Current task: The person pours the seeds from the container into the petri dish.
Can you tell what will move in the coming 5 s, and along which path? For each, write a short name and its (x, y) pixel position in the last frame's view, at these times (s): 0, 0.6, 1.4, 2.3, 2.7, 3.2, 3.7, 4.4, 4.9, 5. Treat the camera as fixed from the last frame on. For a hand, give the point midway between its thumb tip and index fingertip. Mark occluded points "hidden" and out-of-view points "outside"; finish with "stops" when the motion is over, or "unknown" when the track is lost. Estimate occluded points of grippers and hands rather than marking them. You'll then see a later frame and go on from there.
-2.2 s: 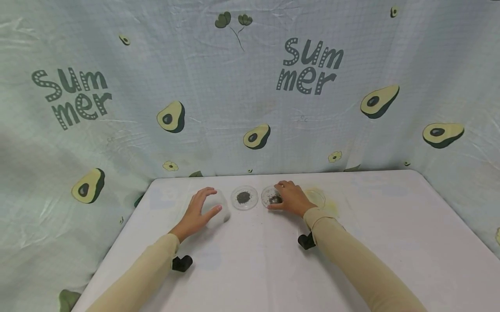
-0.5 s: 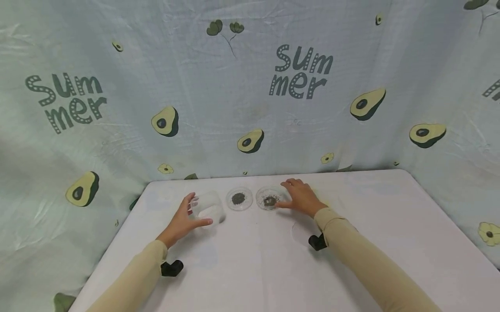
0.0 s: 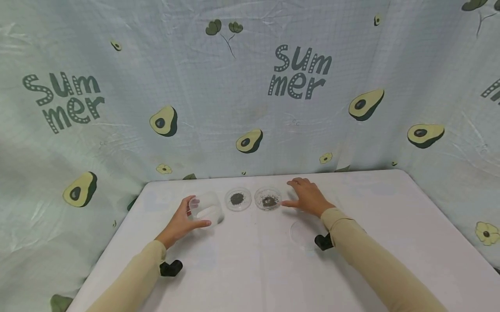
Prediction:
translucent plastic seed container: (206, 210) (207, 209) (210, 205) (215, 199) (219, 197) (222, 195) (226, 193) (237, 190) (247, 188) (248, 188)
left hand: (199, 208) (200, 207) (203, 202) (209, 196) (213, 195) (216, 194) (220, 191) (231, 187) (240, 183) (242, 183)
right hand: (281, 193) (287, 194) (294, 196) (301, 199) stops

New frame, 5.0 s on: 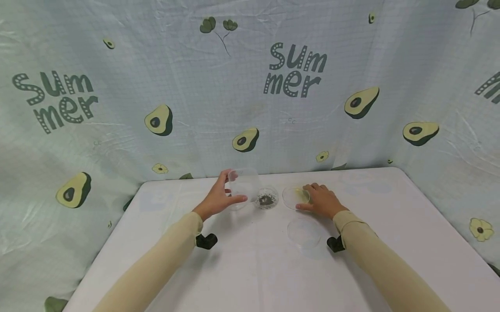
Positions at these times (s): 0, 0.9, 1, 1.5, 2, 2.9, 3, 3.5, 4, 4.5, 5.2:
translucent plastic seed container: (244, 188) (253, 186) (254, 186) (259, 185) (263, 185) (270, 183) (271, 184) (274, 184) (278, 184) (280, 185) (284, 184)
left hand: (237, 183) (246, 182) (247, 181) (252, 181) (256, 181) (264, 179) (265, 179) (270, 179) (275, 178) (278, 180) (283, 181)

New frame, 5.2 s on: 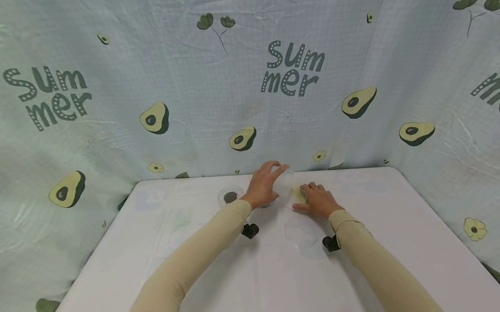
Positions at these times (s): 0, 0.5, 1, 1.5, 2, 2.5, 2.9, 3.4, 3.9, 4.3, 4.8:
left hand: (281, 180) (283, 181) (284, 180) (287, 181) (289, 182) (290, 181) (291, 184) (289, 183) (284, 179) (280, 181) (274, 183)

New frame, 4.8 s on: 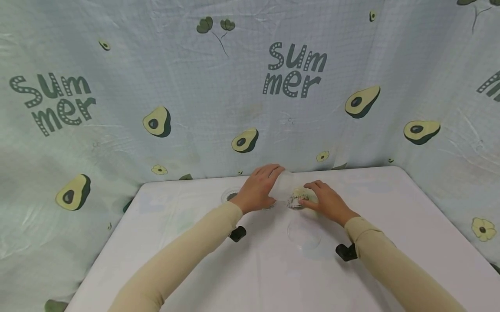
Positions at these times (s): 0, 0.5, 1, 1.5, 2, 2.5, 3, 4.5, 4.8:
translucent plastic seed container: (281, 185) (275, 187) (263, 192) (256, 195) (241, 202) (232, 206) (221, 216) (215, 221) (216, 223)
left hand: (276, 184) (271, 187) (256, 192) (249, 194) (237, 201) (227, 207) (219, 214) (216, 209) (217, 210)
right hand: (299, 194) (298, 196) (296, 198) (298, 202) (297, 209) (297, 213) (299, 219) (296, 235) (298, 226)

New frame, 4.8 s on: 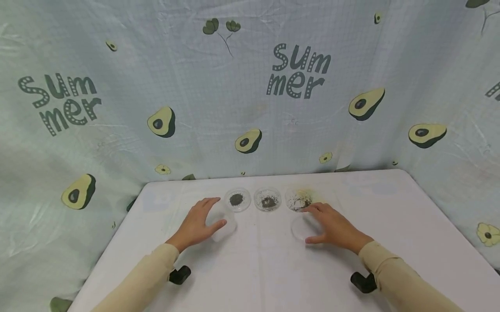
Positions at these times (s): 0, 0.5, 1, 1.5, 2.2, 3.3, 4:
clear petri dish lid: (307, 227) (306, 214) (304, 208) (300, 202) (298, 198) stops
right hand: (301, 226) (301, 211) (299, 206) (297, 202) (293, 199) (292, 200) (284, 193)

